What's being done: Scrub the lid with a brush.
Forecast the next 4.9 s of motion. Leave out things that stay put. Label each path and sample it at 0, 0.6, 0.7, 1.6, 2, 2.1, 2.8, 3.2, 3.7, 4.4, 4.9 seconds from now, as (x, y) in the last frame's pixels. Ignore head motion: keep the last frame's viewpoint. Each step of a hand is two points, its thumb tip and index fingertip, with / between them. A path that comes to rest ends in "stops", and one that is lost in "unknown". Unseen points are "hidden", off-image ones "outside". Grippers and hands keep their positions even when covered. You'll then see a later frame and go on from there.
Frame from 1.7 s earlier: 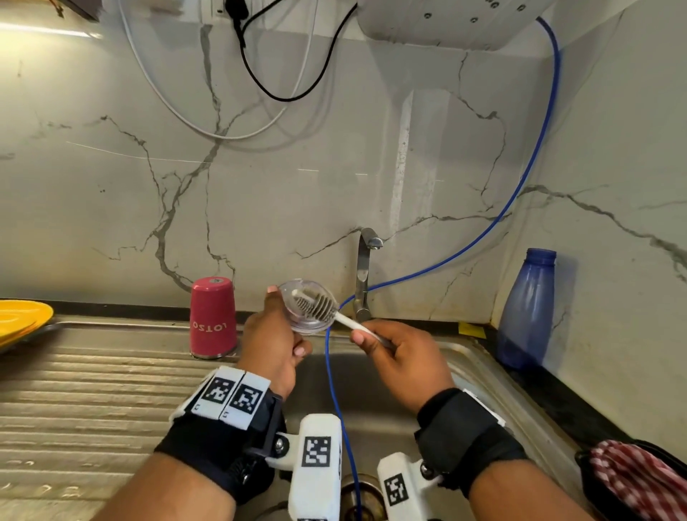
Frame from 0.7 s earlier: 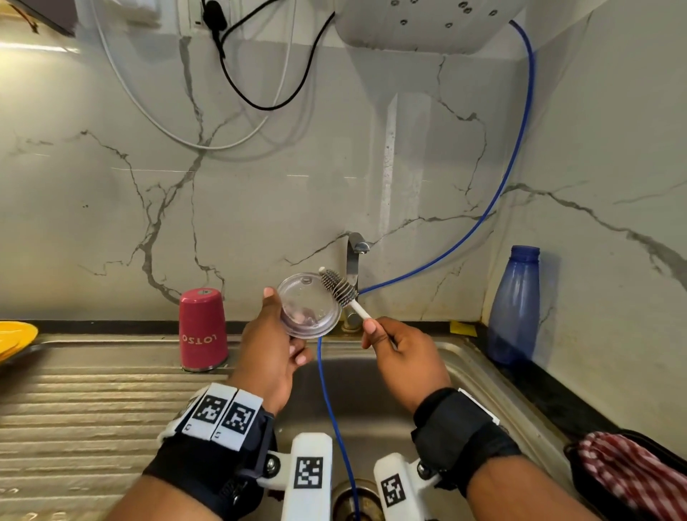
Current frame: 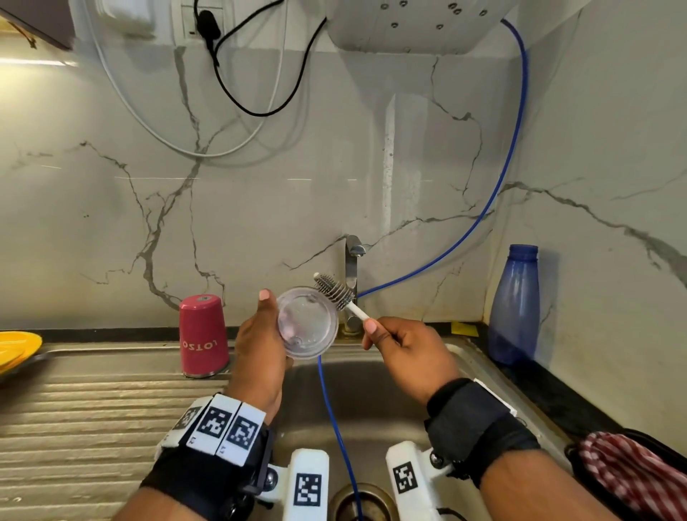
clear round plastic lid: (306, 322) (273, 309) (277, 306) (322, 303) (331, 310) (341, 314) (348, 325) (299, 309) (305, 344) (292, 347) (289, 345)
white and grey bottle brush: (361, 315) (344, 332) (346, 329) (365, 307) (387, 297) (384, 316) (379, 322) (364, 313) (414, 334) (407, 362) (396, 369)
left hand: (261, 290)/(291, 301) (252, 309)/(259, 316) (254, 300)/(265, 307) (332, 314)/(327, 325) (337, 327)/(333, 331) (349, 344)/(344, 341) (377, 365)/(350, 279) (289, 287)/(301, 273) (287, 297)/(319, 321) (292, 309)/(306, 320) (291, 306)/(302, 321)
right hand: (371, 319)/(369, 348) (351, 338)/(355, 359) (356, 337)/(358, 353) (369, 313)/(373, 330) (386, 304)/(388, 334) (363, 313)/(385, 348) (368, 336)/(364, 366) (372, 318)/(368, 330) (357, 339)/(343, 324) (341, 347)/(326, 334) (337, 355)/(321, 339)

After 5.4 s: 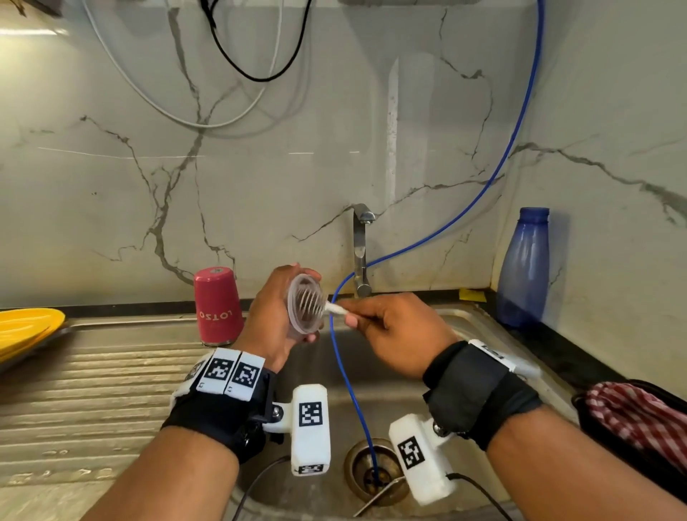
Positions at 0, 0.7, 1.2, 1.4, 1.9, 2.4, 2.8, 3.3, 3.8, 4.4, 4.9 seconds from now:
white and grey bottle brush: (403, 331) (409, 345) (440, 324) (430, 328) (429, 336) (413, 342) (413, 341) (421, 342) (406, 345) (396, 332) (383, 345)
left hand: (295, 267)/(319, 282) (287, 273)/(320, 283) (311, 269)/(329, 285) (306, 266)/(332, 276) (308, 272)/(321, 286) (310, 287)/(310, 281) (300, 270)/(315, 278) (317, 298)/(313, 274) (293, 271)/(316, 288) (306, 266)/(319, 276) (287, 273)/(319, 286)
right hand: (349, 314)/(332, 298) (346, 327)/(335, 331) (360, 314)/(371, 313) (352, 319)/(363, 316) (351, 324)/(365, 325) (344, 328)/(332, 320) (346, 325)/(336, 321) (351, 324)/(342, 324) (343, 329)/(332, 329) (352, 309)/(358, 331) (336, 328)/(340, 350)

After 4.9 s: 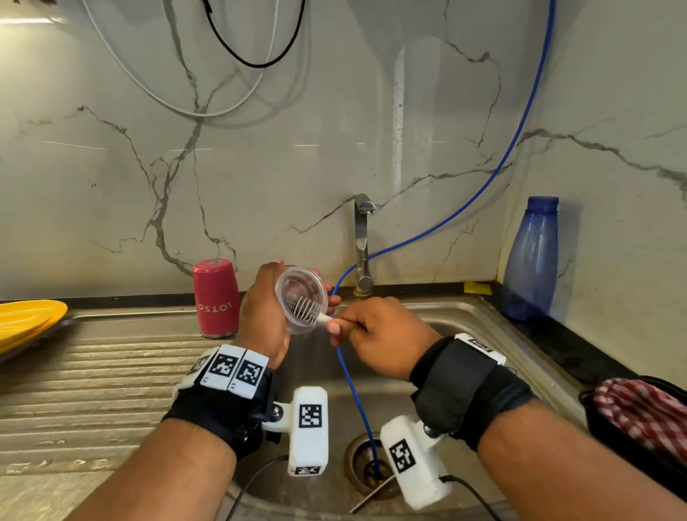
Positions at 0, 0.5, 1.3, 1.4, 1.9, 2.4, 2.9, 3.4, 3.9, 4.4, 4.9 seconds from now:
clear round plastic lid: (302, 298) (305, 311) (303, 318) (310, 310) (313, 306) (298, 302) (283, 298) (260, 302) (290, 310) (365, 317) (351, 322)
white and grey bottle brush: (381, 338) (418, 350) (409, 328) (412, 325) (401, 321) (363, 303) (350, 309) (403, 346) (388, 335) (422, 316) (431, 246)
left hand: (283, 264)/(317, 278) (304, 270)/(322, 290) (274, 257)/(321, 309) (282, 254)/(326, 302) (295, 250)/(333, 294) (286, 276)/(305, 279) (254, 265)/(278, 275) (203, 270)/(233, 289) (228, 259)/(265, 284) (364, 251)/(352, 283) (353, 289)/(355, 303)
right hand: (333, 321)/(337, 344) (337, 333)/(352, 349) (346, 302)/(355, 316) (356, 295)/(366, 314) (356, 292)/(359, 310) (351, 299)/(360, 323) (341, 307)/(353, 332) (327, 323)/(348, 343) (323, 313)/(343, 332) (371, 288)/(376, 303) (439, 252)/(440, 255)

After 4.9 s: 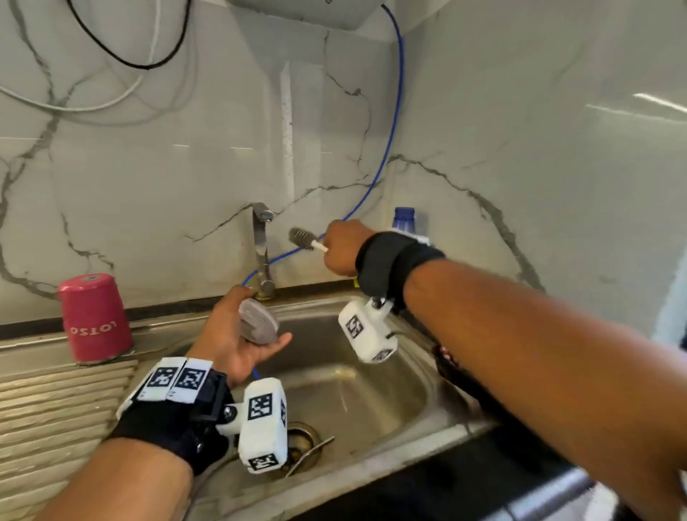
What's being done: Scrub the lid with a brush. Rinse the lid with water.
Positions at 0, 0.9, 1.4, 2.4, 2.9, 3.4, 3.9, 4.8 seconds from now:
clear round plastic lid: (259, 321) (279, 335) (247, 321) (282, 324) (276, 325) (271, 317) (269, 332) (272, 317)
white and grey bottle brush: (324, 248) (430, 325) (442, 328) stops
left hand: (259, 290)/(261, 303) (284, 307)/(276, 312) (233, 283)/(241, 303) (254, 295)/(278, 260) (246, 299)/(268, 260) (256, 299)/(258, 316) (255, 322)/(259, 332) (253, 312)/(258, 321)
right hand: (331, 253)/(332, 255) (421, 310)/(430, 299) (301, 279)/(295, 271) (288, 315)/(286, 318) (283, 318)/(280, 318) (278, 307)/(267, 313) (283, 315)/(271, 327) (289, 311)/(280, 309)

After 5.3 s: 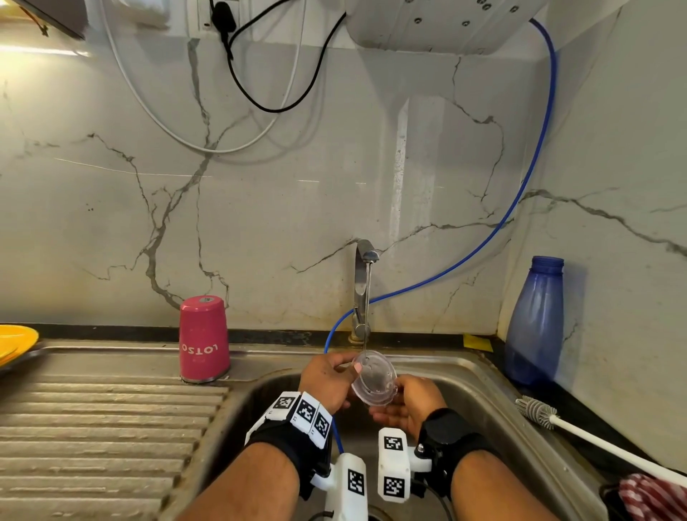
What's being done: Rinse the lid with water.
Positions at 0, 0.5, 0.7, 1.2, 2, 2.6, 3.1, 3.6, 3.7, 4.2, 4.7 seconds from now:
clear round plastic lid: (374, 378) (376, 370) (372, 364) (369, 372) (369, 368) (368, 396) (360, 357) (366, 373) (365, 382) (363, 393) (363, 386)
left hand: (359, 361)/(361, 350) (365, 383)/(375, 364) (362, 377)/(362, 348) (355, 356)/(352, 353) (360, 359)/(352, 345) (357, 377)/(365, 378) (339, 356)/(336, 366) (349, 379)/(349, 391) (352, 381)/(350, 391) (346, 387)/(347, 390) (346, 385)/(346, 392)
right hand: (393, 384)/(380, 392) (394, 350)/(382, 372) (387, 361)/(378, 367) (387, 365)/(374, 378) (381, 377)/(373, 371) (377, 391)/(384, 407) (364, 369)/(367, 384) (379, 373)/(377, 379) (376, 379)/(372, 385) (367, 387)/(373, 370) (372, 380)/(377, 366)

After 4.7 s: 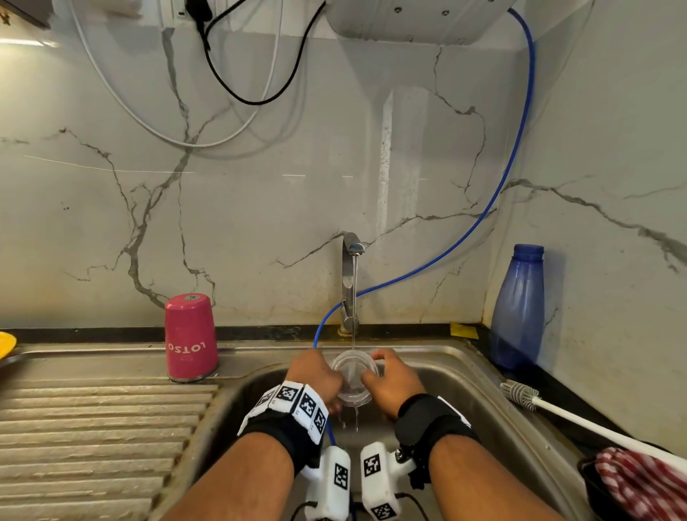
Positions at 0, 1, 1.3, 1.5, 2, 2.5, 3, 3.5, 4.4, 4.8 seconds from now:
clear round plastic lid: (353, 377) (360, 379) (355, 393) (352, 380) (347, 385) (350, 365) (357, 349) (354, 360) (346, 361) (348, 354)
left hand: (336, 378)/(336, 384) (343, 370)/(337, 388) (346, 371)/(327, 391) (343, 378)/(336, 393) (331, 347)/(334, 374) (339, 368)/(337, 368) (349, 374)/(352, 371) (363, 352)/(344, 339) (316, 333)/(329, 355) (324, 339)/(336, 358)
right hand: (362, 371)/(366, 357) (374, 367)/(359, 353) (361, 367)/(353, 375) (358, 375)/(353, 355) (366, 374)/(357, 366) (355, 362)/(370, 340) (365, 357)/(367, 336) (372, 349)/(362, 363) (338, 389)/(352, 373) (340, 385)/(354, 372)

